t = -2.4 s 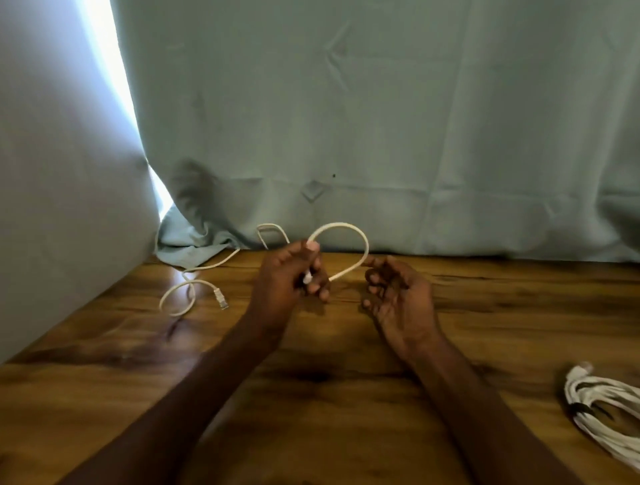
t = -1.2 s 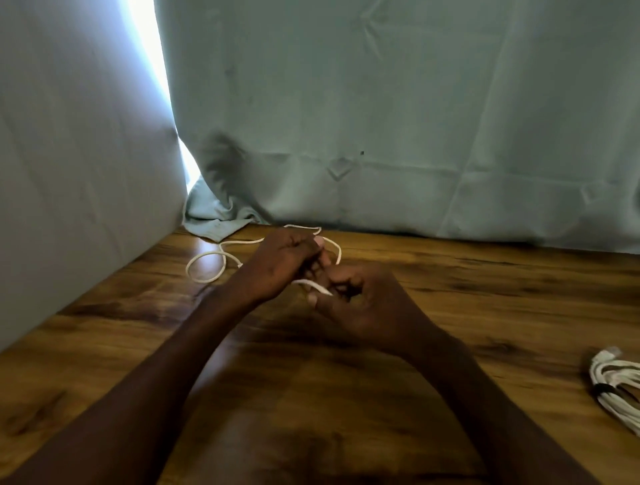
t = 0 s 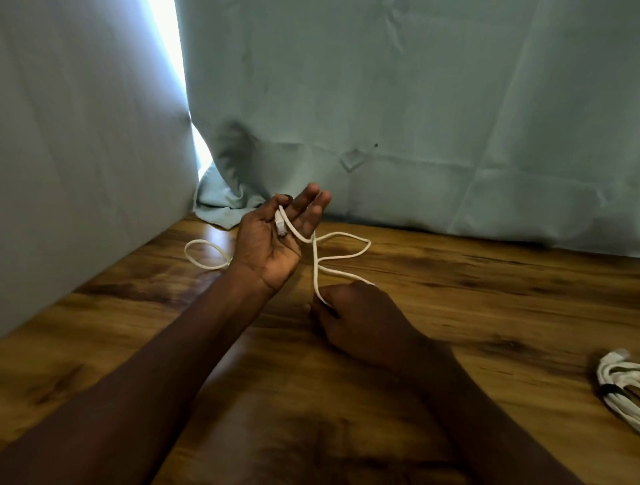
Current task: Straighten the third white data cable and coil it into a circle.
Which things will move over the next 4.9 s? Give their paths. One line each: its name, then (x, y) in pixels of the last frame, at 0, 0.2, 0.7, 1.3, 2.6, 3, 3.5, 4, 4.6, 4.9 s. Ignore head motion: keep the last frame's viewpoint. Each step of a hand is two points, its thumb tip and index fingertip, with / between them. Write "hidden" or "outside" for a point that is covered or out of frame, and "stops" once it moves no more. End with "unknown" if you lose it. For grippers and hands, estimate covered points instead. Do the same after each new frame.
white data cable: (318, 260) (323, 267) (346, 260) (337, 243) (351, 258) (369, 264) (300, 228) (317, 292) (352, 252) (304, 218)
left hand: (292, 196)/(296, 201) (321, 201)/(340, 218) (346, 246)/(359, 278) (321, 206)/(329, 205) (353, 236)/(363, 252) (361, 242)/(369, 256) (285, 202)/(290, 205) (333, 227)/(321, 250) (345, 212)/(343, 241) (289, 198)/(289, 205)
right hand: (305, 304)/(318, 317) (303, 309)/(316, 323) (369, 238)/(375, 232) (343, 251)/(334, 277) (381, 228)/(361, 252) (389, 235)/(377, 267) (311, 294)/(308, 291) (324, 284)/(313, 279) (382, 228)/(378, 241) (318, 276)/(316, 291)

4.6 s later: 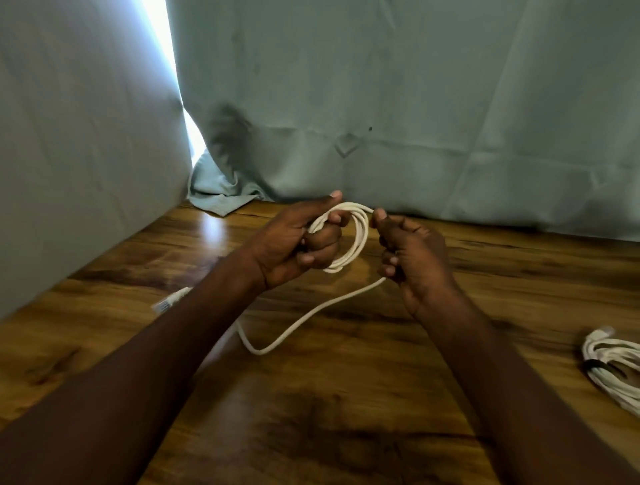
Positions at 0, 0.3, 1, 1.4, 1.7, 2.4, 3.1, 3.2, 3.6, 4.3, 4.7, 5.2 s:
white data cable: (345, 235) (297, 201) (306, 262) (303, 254) (332, 249) (300, 228) (350, 245) (350, 237) (339, 226) (349, 255) (367, 252) (370, 253)
left hand: (338, 194)/(335, 223) (282, 182)/(281, 188) (325, 208)/(304, 226) (318, 222)/(299, 257) (335, 209)/(324, 239) (274, 188)/(304, 206) (361, 218)/(363, 252) (363, 233)/(365, 254) (335, 201)/(336, 244) (347, 217)/(355, 243) (361, 216)/(365, 228) (356, 230)/(366, 241)
right hand: (375, 211)/(371, 224) (312, 259)/(310, 274) (295, 277)/(294, 252) (337, 239)/(331, 235) (367, 224)/(373, 222) (319, 248)/(320, 241) (329, 277)/(324, 274) (326, 274)/(325, 275) (314, 256)/(321, 259) (371, 229)/(361, 222) (393, 222)/(388, 236) (403, 225)/(389, 237)

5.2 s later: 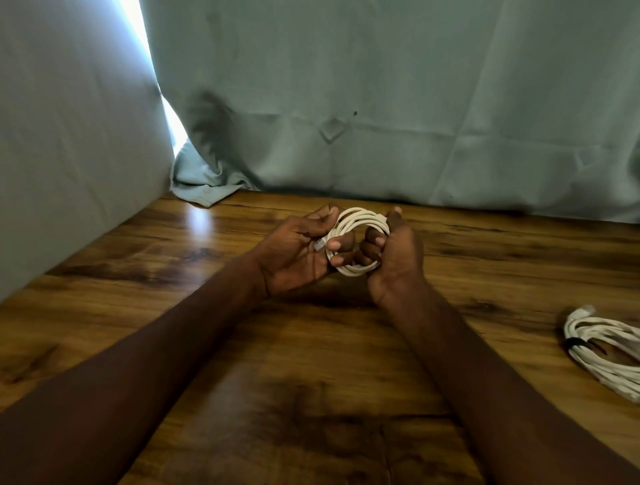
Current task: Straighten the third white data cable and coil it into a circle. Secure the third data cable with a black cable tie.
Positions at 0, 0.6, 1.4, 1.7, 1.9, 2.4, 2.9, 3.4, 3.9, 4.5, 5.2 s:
white data cable: (356, 240) (347, 247) (346, 253) (346, 252) (356, 261) (358, 256) (370, 256) (368, 265) (376, 267) (554, 239) (525, 267)
left hand: (340, 217)/(351, 227) (345, 225)/(371, 235) (346, 230)/(351, 235) (346, 230)/(348, 231) (364, 238)/(382, 259) (367, 231)/(369, 246) (354, 220)/(358, 239) (366, 231)/(377, 255) (370, 229)/(373, 249) (528, 211)/(547, 230) (510, 233)/(519, 256)
right hand: (390, 211)/(375, 224) (369, 192)/(364, 213) (363, 203)/(360, 216) (369, 204)/(362, 221) (380, 206)/(379, 228) (391, 198)/(380, 227) (389, 207)/(355, 234) (389, 219)/(368, 233) (394, 229)/(387, 240) outside outside

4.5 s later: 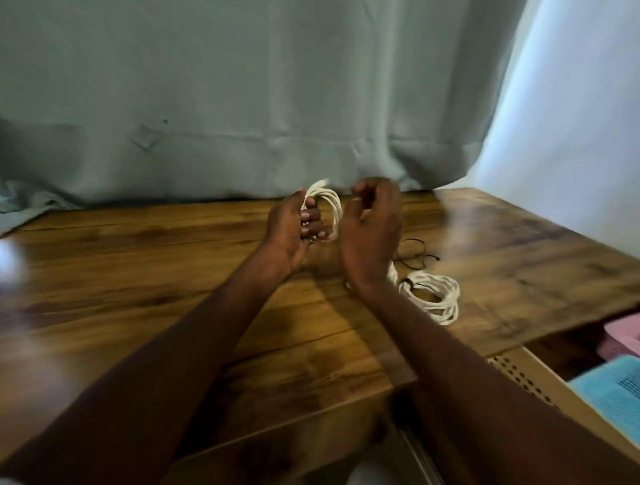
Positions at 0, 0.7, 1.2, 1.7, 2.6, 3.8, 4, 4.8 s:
white data cable: (322, 210) (314, 234) (281, 207) (162, 230) (185, 218) (174, 221) (183, 223) (196, 216)
black cable tie: (415, 254) (405, 255) (344, 167) (170, 219) (196, 229) (183, 222) (193, 229) hidden
left hand: (305, 193)/(313, 204) (301, 210)/(306, 226) (263, 186)/(273, 201) (139, 211)/(148, 226) (170, 206)/(187, 228) (150, 197)/(164, 217) (164, 199)/(180, 222) (189, 208)/(199, 229)
right hand: (359, 207)/(358, 191) (427, 263)/(424, 257) (354, 188)/(354, 183) (175, 243)/(182, 248) (209, 244)/(201, 244) (192, 250)/(186, 249) (190, 233)/(182, 240) (199, 199)/(182, 220)

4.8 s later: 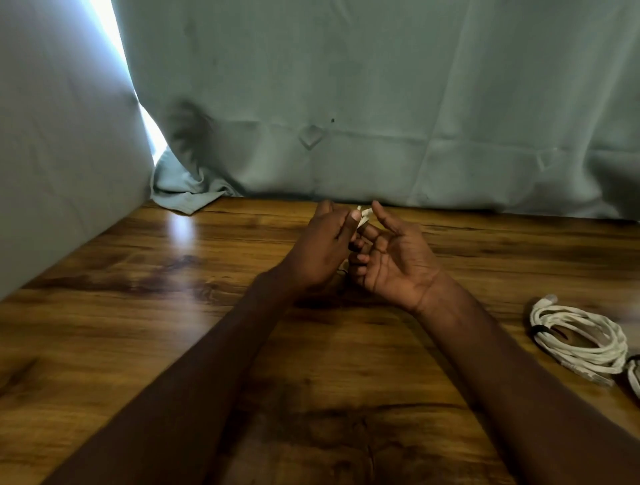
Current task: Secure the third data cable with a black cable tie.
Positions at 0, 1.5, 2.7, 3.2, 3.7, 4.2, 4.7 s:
white data cable: (360, 222) (376, 252) (325, 240) (324, 239) (326, 241) (328, 241) (337, 238)
black cable tie: hidden (370, 277) (325, 197) (325, 226) (319, 247) (307, 195) (321, 208)
left hand: (355, 212)/(360, 236) (371, 220)/(372, 246) (315, 218)/(327, 229) (293, 215)/(311, 225) (295, 207)/(303, 219) (302, 205)/(309, 219) (316, 214)/(326, 227)
right hand: (368, 205)/(346, 224) (389, 237)/(385, 230) (333, 261)/(320, 256) (355, 221)/(352, 225) (337, 247)/(343, 246) (327, 251)/(327, 240) (352, 244)/(341, 251)

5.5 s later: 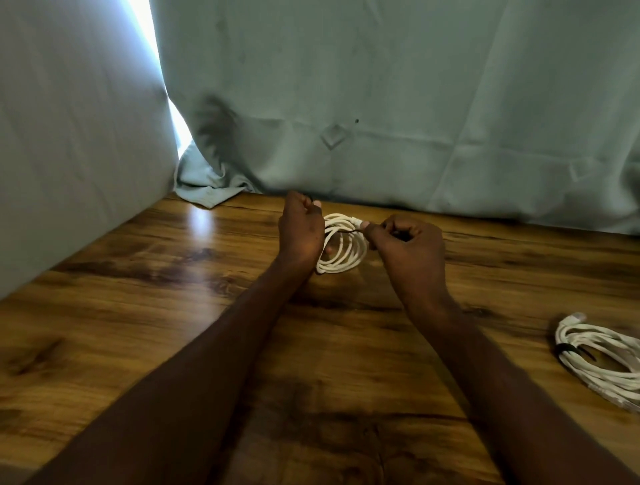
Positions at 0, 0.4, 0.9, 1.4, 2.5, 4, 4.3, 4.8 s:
white data cable: (342, 243) (374, 261) (374, 263) (362, 254) (371, 263) (369, 261) (368, 262) (378, 252)
black cable tie: (345, 231) (377, 245) (384, 246) (387, 240) (388, 268) (380, 276) (385, 267) (404, 226)
left hand: (317, 199)/(317, 204) (370, 207)/(367, 207) (379, 214)/(386, 205) (362, 208)/(365, 211) (387, 227)/(392, 230) (386, 217)/(389, 218) (386, 218)/(384, 220) (380, 225)/(378, 234)
right hand: (366, 222)/(371, 244) (405, 191)/(407, 208) (414, 205)/(412, 202) (427, 199)/(429, 197) (408, 214)/(407, 207) (398, 220)/(396, 215) (397, 217)/(392, 216) (473, 198)/(486, 199)

